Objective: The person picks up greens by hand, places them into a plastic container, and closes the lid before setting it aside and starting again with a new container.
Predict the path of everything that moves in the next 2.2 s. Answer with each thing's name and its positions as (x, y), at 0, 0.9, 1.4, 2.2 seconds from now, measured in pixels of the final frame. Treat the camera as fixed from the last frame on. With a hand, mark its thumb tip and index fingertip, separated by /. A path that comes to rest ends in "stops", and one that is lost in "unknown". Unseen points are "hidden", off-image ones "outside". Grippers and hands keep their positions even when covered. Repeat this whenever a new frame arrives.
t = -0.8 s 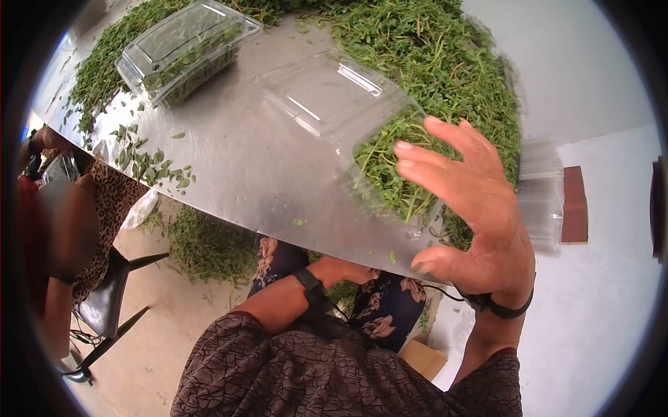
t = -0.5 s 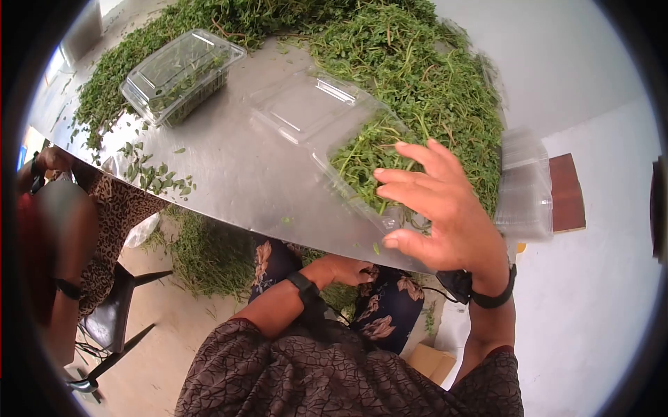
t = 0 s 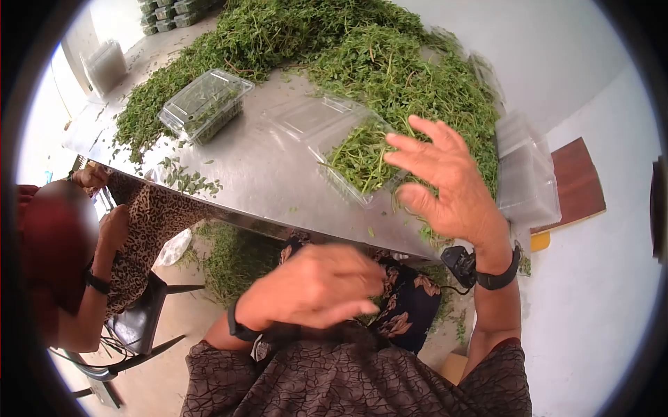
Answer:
open clear plastic clamshell container with greens: (336, 144) (337, 142) (342, 141) (364, 149)
left hand: (371, 312)/(374, 287) (392, 203)/(356, 195) (393, 201)/(364, 191) (331, 186)/(329, 148)
right hand: (396, 196)/(394, 158) (387, 153)/(385, 150) (381, 145)/(380, 139) (469, 235)/(473, 199)

